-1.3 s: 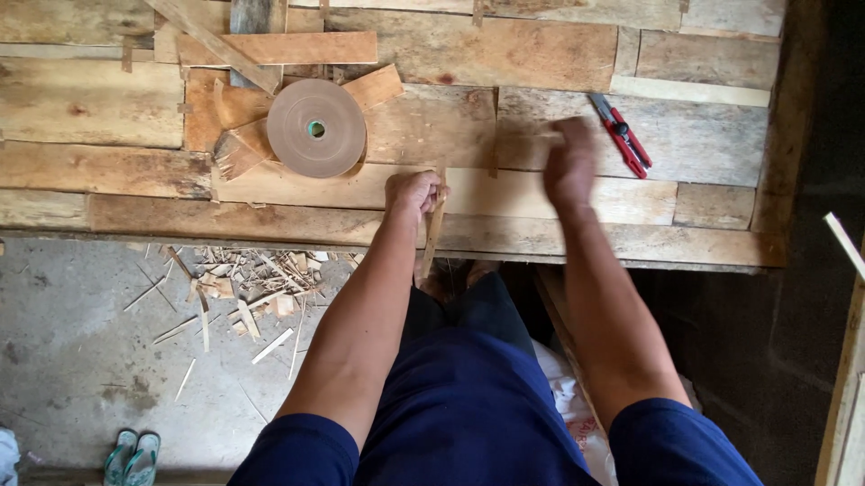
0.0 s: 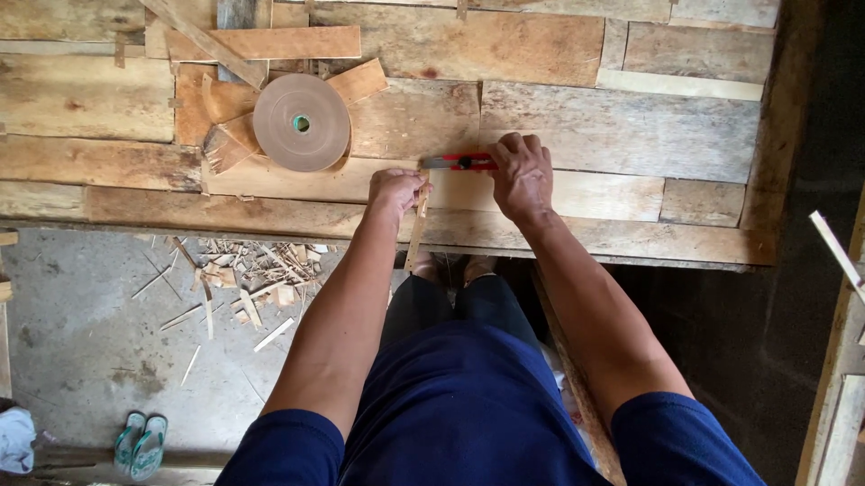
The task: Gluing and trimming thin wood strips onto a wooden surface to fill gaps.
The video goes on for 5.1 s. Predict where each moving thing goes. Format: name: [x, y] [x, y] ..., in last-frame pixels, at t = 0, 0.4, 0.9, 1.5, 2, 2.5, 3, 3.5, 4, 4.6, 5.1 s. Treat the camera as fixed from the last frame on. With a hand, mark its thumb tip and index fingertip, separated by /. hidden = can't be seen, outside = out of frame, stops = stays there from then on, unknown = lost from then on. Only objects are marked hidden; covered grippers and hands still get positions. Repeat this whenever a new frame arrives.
red utility knife: [469, 162] [464, 160] [464, 163] [503, 169] [465, 169] [461, 174] [511, 171] [562, 169] [569, 183] stops
strip of brown paper tape: [418, 227] [418, 227] [419, 226] [418, 222] [418, 222] [420, 225] [416, 224] [392, 231] [327, 270] [401, 221] [458, 208]
left hand: [421, 179]/[422, 174] [421, 177]/[424, 174] [421, 179]/[422, 175] [423, 176]/[424, 174] [422, 176]/[423, 173] [425, 173]/[424, 174] [414, 184]/[416, 182] [369, 185]/[368, 189] [303, 255]/[303, 253] [393, 229]/[393, 225] [465, 214]/[450, 193]
right hand: [490, 171]/[491, 152] [483, 161]/[484, 152] [483, 168]/[481, 153] [528, 189]/[526, 167] [487, 175]/[486, 160] [481, 178]/[481, 167] [535, 185]/[535, 180] [535, 191]/[570, 167] [422, 151]/[432, 153] [420, 211]/[419, 200] [463, 209]/[466, 189]

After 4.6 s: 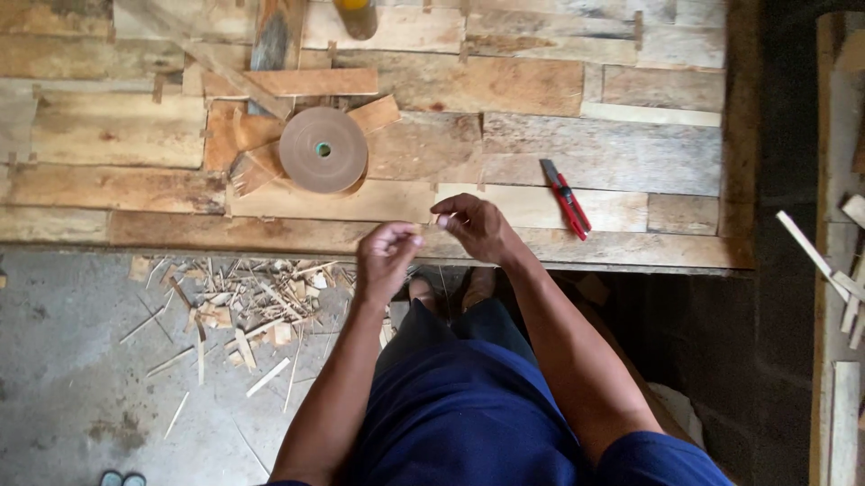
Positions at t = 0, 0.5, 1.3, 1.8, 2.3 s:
strip of brown paper tape: [423, 228] [478, 209] [488, 192] [490, 152] [471, 175]
left hand: [416, 235]/[417, 231] [484, 214]/[471, 196] [458, 159]/[453, 153] [486, 158]/[483, 155] [471, 175]/[469, 174]
right hand: [441, 219]/[438, 210] [483, 210]/[483, 194] [507, 201]/[503, 191] [498, 142]/[500, 147] [512, 126]/[499, 108]

